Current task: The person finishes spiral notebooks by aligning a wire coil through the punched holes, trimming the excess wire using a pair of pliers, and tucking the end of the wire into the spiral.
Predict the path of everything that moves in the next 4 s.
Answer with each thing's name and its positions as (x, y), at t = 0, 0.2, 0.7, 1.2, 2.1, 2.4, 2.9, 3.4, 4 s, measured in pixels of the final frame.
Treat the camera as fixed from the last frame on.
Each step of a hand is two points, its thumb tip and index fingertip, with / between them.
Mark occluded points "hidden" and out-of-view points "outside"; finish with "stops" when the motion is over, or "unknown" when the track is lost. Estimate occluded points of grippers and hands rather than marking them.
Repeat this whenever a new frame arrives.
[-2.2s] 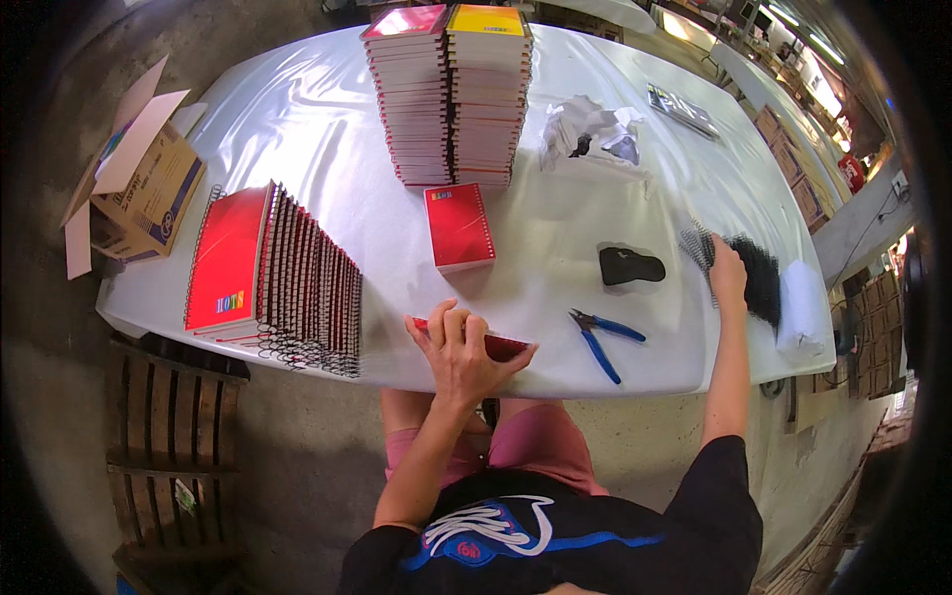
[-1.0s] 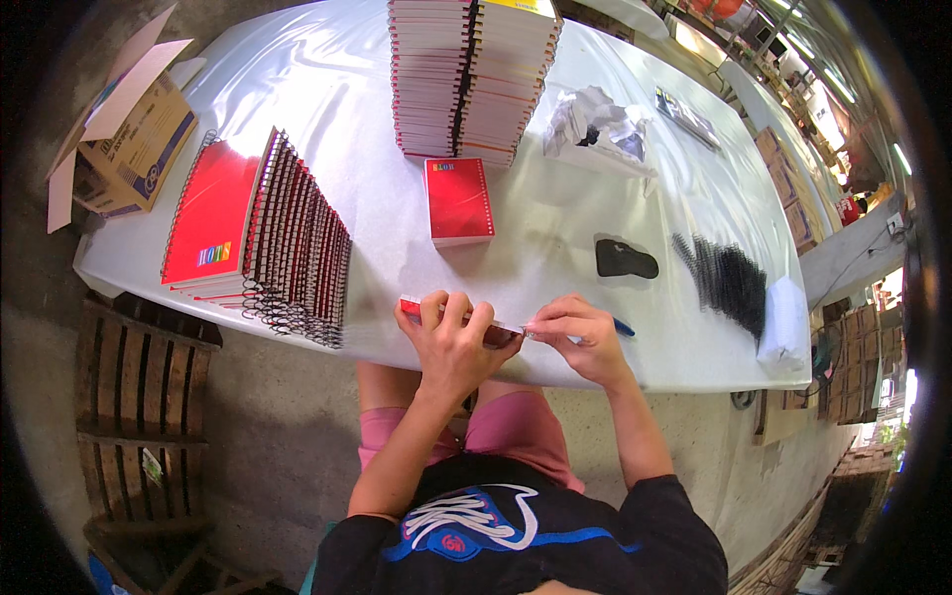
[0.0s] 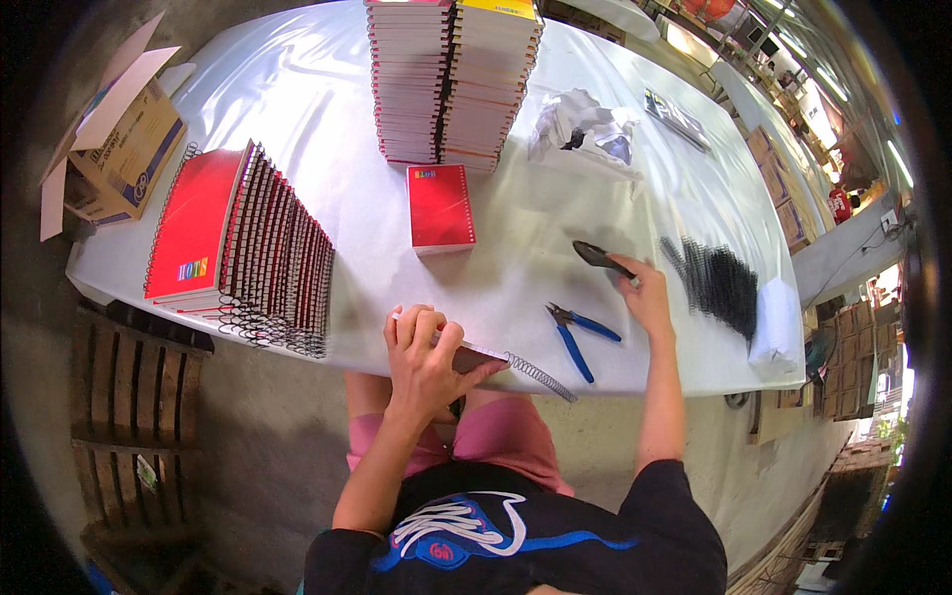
red notebook: (458, 353) (458, 354) (459, 347) (452, 342) (476, 341) (463, 318) (444, 288) (438, 288) (366, 367)
blue-handled pliers: (574, 329) (574, 329) (574, 329) (574, 329) (574, 329) (574, 329) (480, 369) (458, 384) (584, 330)
flat black rubber pad: (602, 259) (515, 370) (511, 332) (512, 361) (515, 259) (598, 257) stops
black spiral wire coil: (540, 375) (553, 383) (547, 370) (540, 377) (487, 330) (476, 300) (459, 284) (461, 277) (384, 303)
left hand: (499, 362)/(457, 340) (494, 362)/(455, 341) (493, 362)/(446, 334) (491, 357)/(429, 309) (460, 322)/(428, 306) (442, 311)/(431, 308) (439, 323)/(426, 306) (437, 326)/(422, 312) (338, 406)/(245, 375)
right hand: (623, 285)/(610, 258) (525, 357)/(515, 356) (536, 327)/(512, 315) (517, 345)/(498, 341) (543, 268)/(527, 249) (571, 323)/(587, 290) (474, 391)/(470, 349) (483, 381)/(453, 353) (456, 318)/(496, 209)

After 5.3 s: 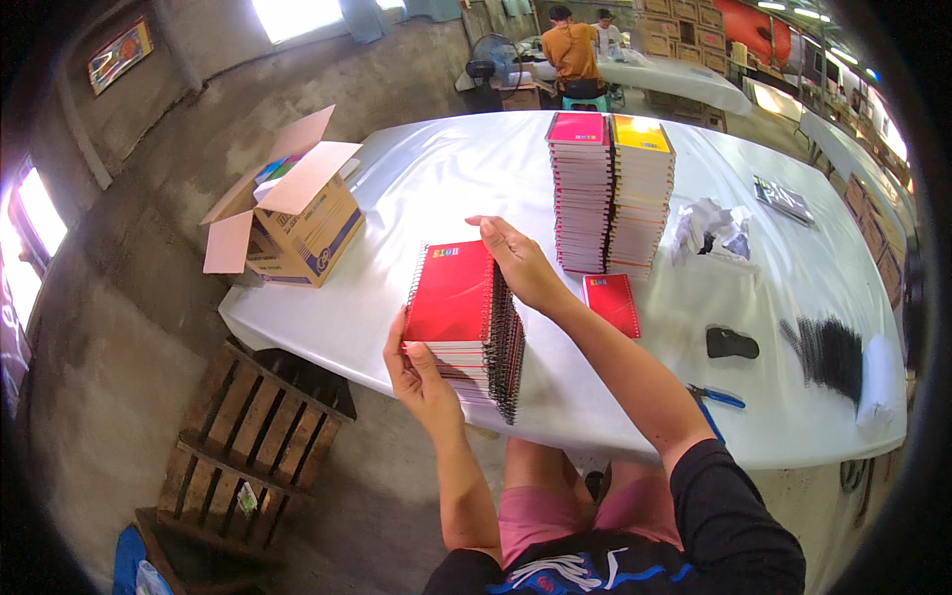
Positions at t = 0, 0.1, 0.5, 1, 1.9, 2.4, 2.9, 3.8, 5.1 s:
red notebook: (611, 303) (611, 303) (640, 297) (620, 300) (628, 398) (615, 401) (616, 403) (615, 404) (626, 410)
black spiral wire coil: hidden hidden hidden hidden (797, 332) (749, 341) (677, 396) (678, 397) (686, 432)
left hand: (410, 344)/(400, 314) (383, 369)/(365, 332) (627, 497)/(598, 489) (639, 342)/(614, 310) (663, 403)/(635, 390) (651, 403)/(630, 395) (652, 407)/(630, 394) (653, 408)/(634, 395) (652, 423)/(626, 402)
right hand: (480, 230)/(472, 223) (516, 233)/(514, 216) (636, 311)/(655, 303) (632, 311)/(648, 300) (808, 349)/(809, 320) (747, 351)/(739, 329) (669, 403)/(668, 392) (668, 405)/(664, 391) (741, 357)/(733, 337)

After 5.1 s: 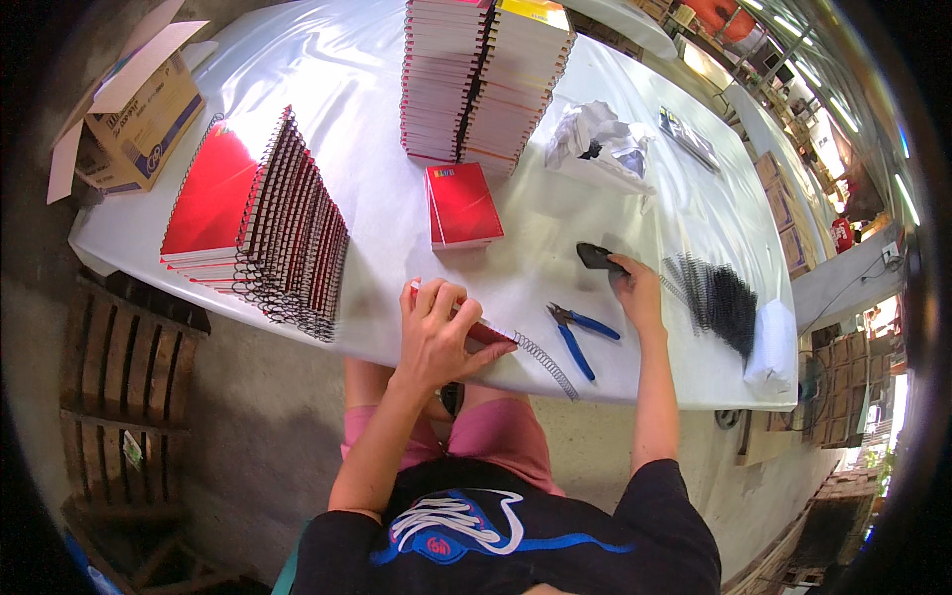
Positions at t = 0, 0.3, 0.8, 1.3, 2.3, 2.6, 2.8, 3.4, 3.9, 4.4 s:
red notebook: (473, 327) (471, 331) (477, 327) (460, 318) (473, 283) (464, 276) (461, 274) (457, 269) (462, 273) (471, 335)
blue-handled pliers: (574, 327) (574, 327) (574, 327) (574, 327) (564, 330) (520, 339) (482, 338) (485, 348) (481, 359) hidden
flat black rubber pad: (601, 259) (509, 330) (552, 323) (489, 323) (596, 259) stops
black spiral wire coil: (547, 363) (550, 365) (537, 348) (520, 343) (481, 272) (469, 275) (466, 274) (466, 268) (470, 267) (473, 279)
left hand: (504, 346)/(472, 320) (496, 349)/(468, 321) (499, 341)/(466, 309) (493, 332)/(437, 281) (449, 300)/(443, 283) (446, 304)/(443, 277) (442, 301)/(436, 273) (433, 309)/(438, 278) (432, 308)/(412, 281) (400, 365)/(332, 326)
right hand: (618, 282)/(610, 258) (541, 345)/(527, 330) (539, 318)/(522, 304) (517, 310)/(496, 294) (560, 341)/(575, 308) (511, 360)/(516, 318) (472, 363)/(470, 321) (468, 367)/(466, 323) (499, 362)/(485, 331) (545, 333)/(567, 237)

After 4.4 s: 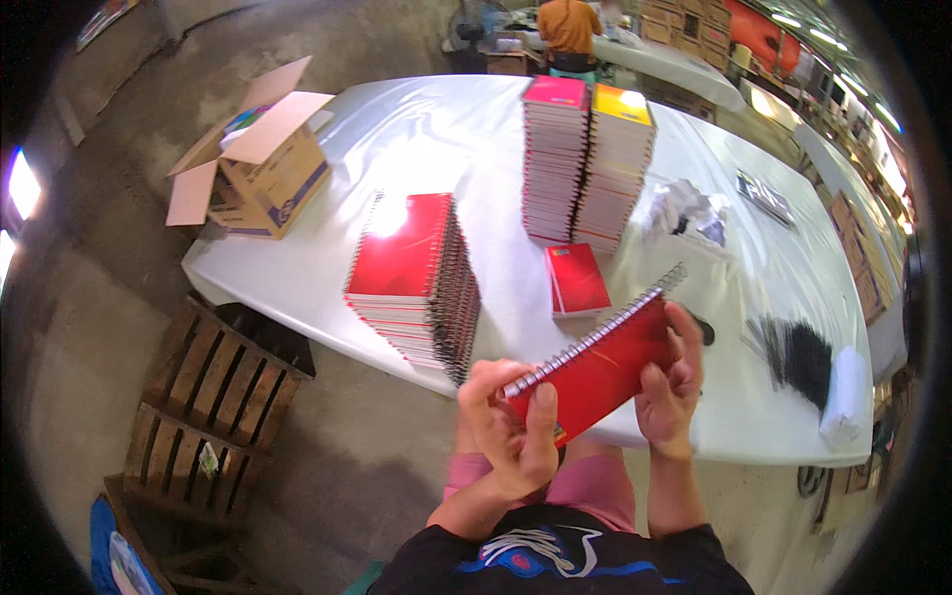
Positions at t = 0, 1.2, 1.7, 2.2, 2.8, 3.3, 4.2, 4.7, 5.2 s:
red notebook: (595, 372) (386, 246) stops
red notebook: (577, 278) (577, 278) (596, 275) (611, 354) (594, 371) (588, 369) (584, 374) (583, 385) (582, 388)
flat black rubber pad: (704, 330) (704, 330) (704, 330) (704, 330) (704, 330) (704, 330) (704, 330) (678, 322) (622, 390)
black spiral wire coil: (595, 335) (431, 246) stops
black spiral wire coil: hidden hidden hidden hidden (764, 329) (656, 377) (639, 382) (646, 409) (651, 419)
left hand: (544, 390)/(499, 357) (256, 385)/(261, 305) (590, 347)/(578, 317) (623, 374)/(616, 328) (625, 383)/(596, 361) (619, 382)/(593, 362) (618, 390)/(591, 345) (608, 400)/(584, 368) (597, 400)/(577, 380)
right hand: (647, 372)/(663, 301) (538, 234)/(565, 206) (598, 284)/(617, 276) (614, 362)/(613, 339) (777, 347)/(775, 319) (652, 381)/(647, 367) (635, 391)/(628, 359) (686, 342)/(680, 321) (642, 394)/(631, 386)

